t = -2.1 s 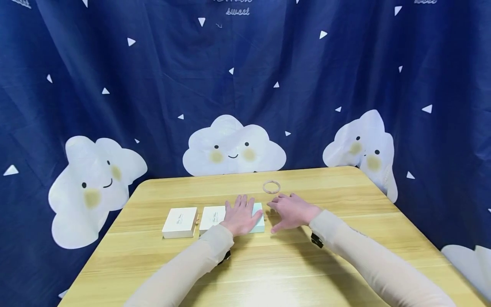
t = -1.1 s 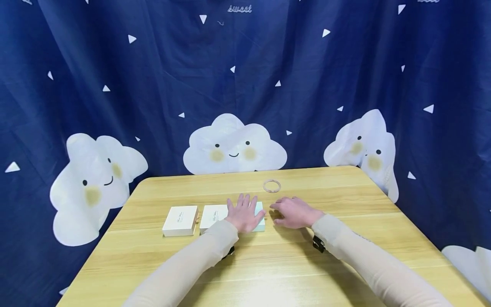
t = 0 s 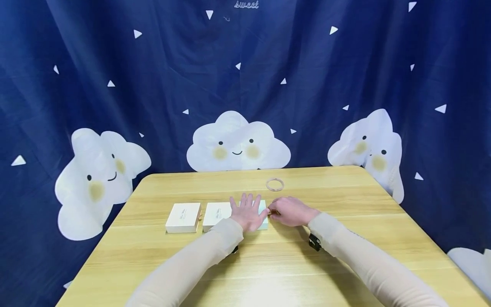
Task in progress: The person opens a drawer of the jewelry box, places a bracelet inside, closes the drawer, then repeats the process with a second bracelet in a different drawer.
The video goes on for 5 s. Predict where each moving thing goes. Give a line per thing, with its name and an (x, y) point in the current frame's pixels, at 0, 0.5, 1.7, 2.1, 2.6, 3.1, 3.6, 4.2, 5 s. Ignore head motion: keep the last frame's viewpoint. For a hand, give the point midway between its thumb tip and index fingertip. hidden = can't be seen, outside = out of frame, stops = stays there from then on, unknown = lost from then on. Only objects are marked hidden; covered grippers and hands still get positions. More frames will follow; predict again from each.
right hand: (270, 218) (267, 217) (275, 216) (276, 216) (280, 216) (284, 216) stops

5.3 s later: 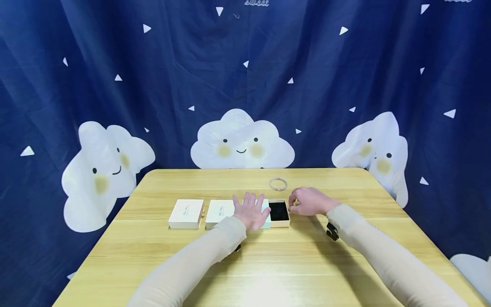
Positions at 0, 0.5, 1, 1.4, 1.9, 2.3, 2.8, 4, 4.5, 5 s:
right hand: (290, 210) (284, 195) (280, 186) (276, 183) (275, 184) (273, 185) (274, 186) (276, 184) (278, 186) (281, 191)

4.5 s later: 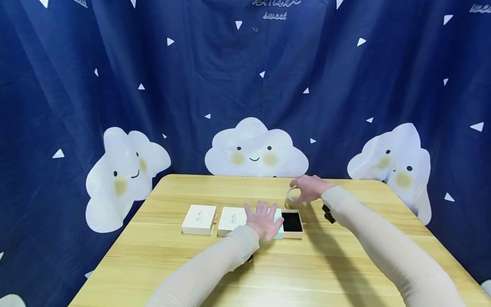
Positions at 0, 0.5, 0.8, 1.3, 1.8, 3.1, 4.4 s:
pale translucent bracelet: (294, 195) (297, 198) (297, 202) (296, 211) (295, 216) (290, 219) (292, 221)
right hand: (292, 195) (295, 200) (296, 205) (296, 213) (295, 217) (287, 222) (289, 221)

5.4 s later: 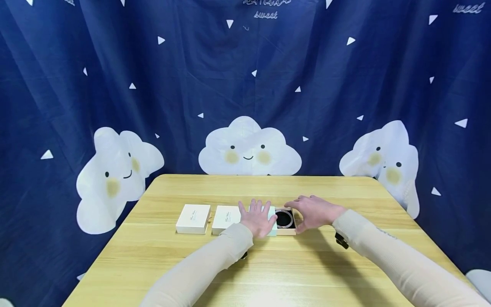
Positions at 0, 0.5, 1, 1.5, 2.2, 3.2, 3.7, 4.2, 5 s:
right hand: (289, 220) (289, 220) (289, 220) (288, 220) (286, 220) (277, 220) (271, 220) stops

